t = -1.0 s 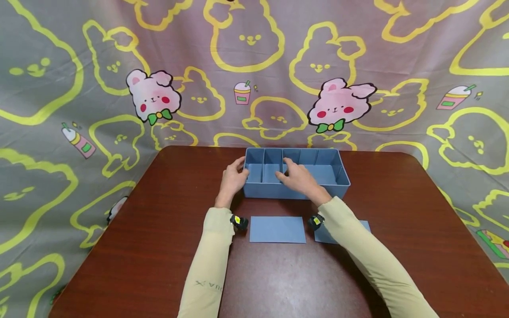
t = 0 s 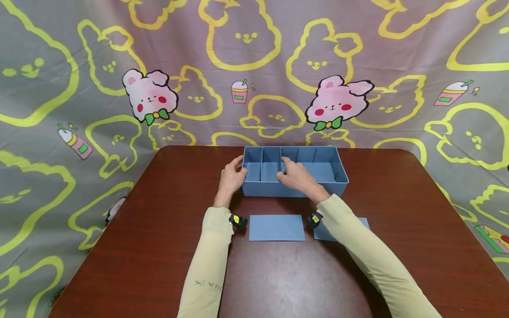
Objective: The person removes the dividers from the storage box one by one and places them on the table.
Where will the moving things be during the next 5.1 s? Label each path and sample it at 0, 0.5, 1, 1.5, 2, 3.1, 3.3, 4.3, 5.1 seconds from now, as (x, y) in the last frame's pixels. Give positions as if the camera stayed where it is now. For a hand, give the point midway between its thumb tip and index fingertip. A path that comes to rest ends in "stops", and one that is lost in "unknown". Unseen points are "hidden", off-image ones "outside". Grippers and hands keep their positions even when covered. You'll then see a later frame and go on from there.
blue plastic divider: (281, 164) (281, 163) (282, 161) (282, 160) (282, 156) (280, 155) (279, 157) (285, 183) (291, 203)
right hand: (281, 165) (282, 163) (281, 160) (281, 158) (283, 154) (288, 151) (288, 152) (296, 177) (304, 197)

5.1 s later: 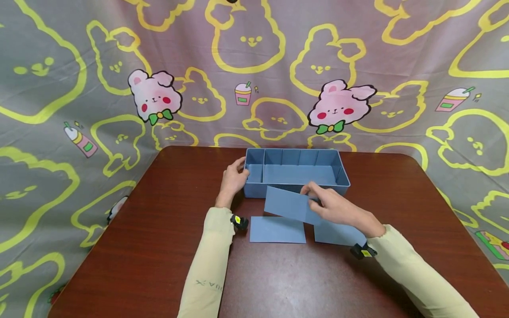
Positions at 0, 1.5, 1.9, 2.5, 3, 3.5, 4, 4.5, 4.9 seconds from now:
blue plastic divider: (293, 205) (294, 237) (294, 246) (294, 256) (295, 260) stops
right hand: (306, 199) (305, 229) (304, 241) (304, 250) (302, 255) (301, 258) (299, 255) (290, 220) (283, 204)

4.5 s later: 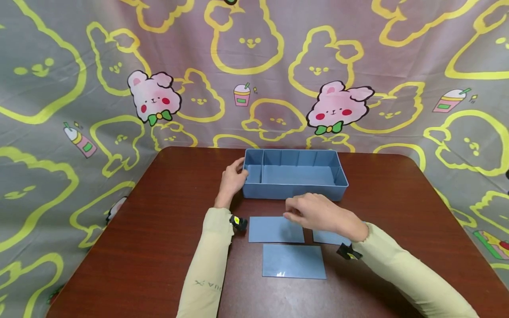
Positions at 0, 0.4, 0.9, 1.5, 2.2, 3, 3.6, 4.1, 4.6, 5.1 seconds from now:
right hand: (288, 219) (281, 204) (277, 191) (267, 178) (262, 177) (260, 173) stops

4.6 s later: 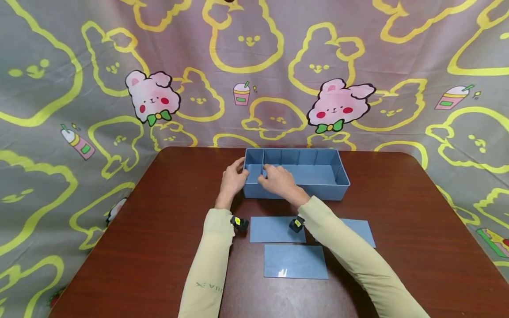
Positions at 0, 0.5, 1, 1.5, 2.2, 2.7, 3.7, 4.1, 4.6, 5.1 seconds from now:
blue plastic divider: (263, 164) (263, 164) (263, 161) (263, 161) (265, 158) (268, 157) (273, 164) (279, 172) (286, 184) (298, 187)
right hand: (261, 171) (261, 169) (262, 166) (262, 164) (265, 157) (275, 158) (290, 164) (301, 170) (306, 180) (317, 183)

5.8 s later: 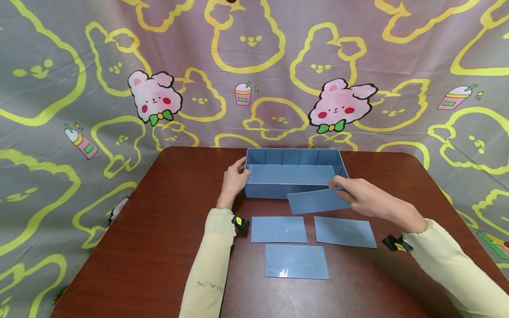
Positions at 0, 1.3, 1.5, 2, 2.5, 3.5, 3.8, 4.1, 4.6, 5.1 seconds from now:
blue plastic divider: (319, 201) (350, 231) (355, 236) (362, 255) (371, 263) (368, 264) stops
right hand: (334, 194) (368, 223) (372, 228) (380, 242) (381, 252) (375, 258) (370, 257) (369, 255) (364, 242) (357, 217)

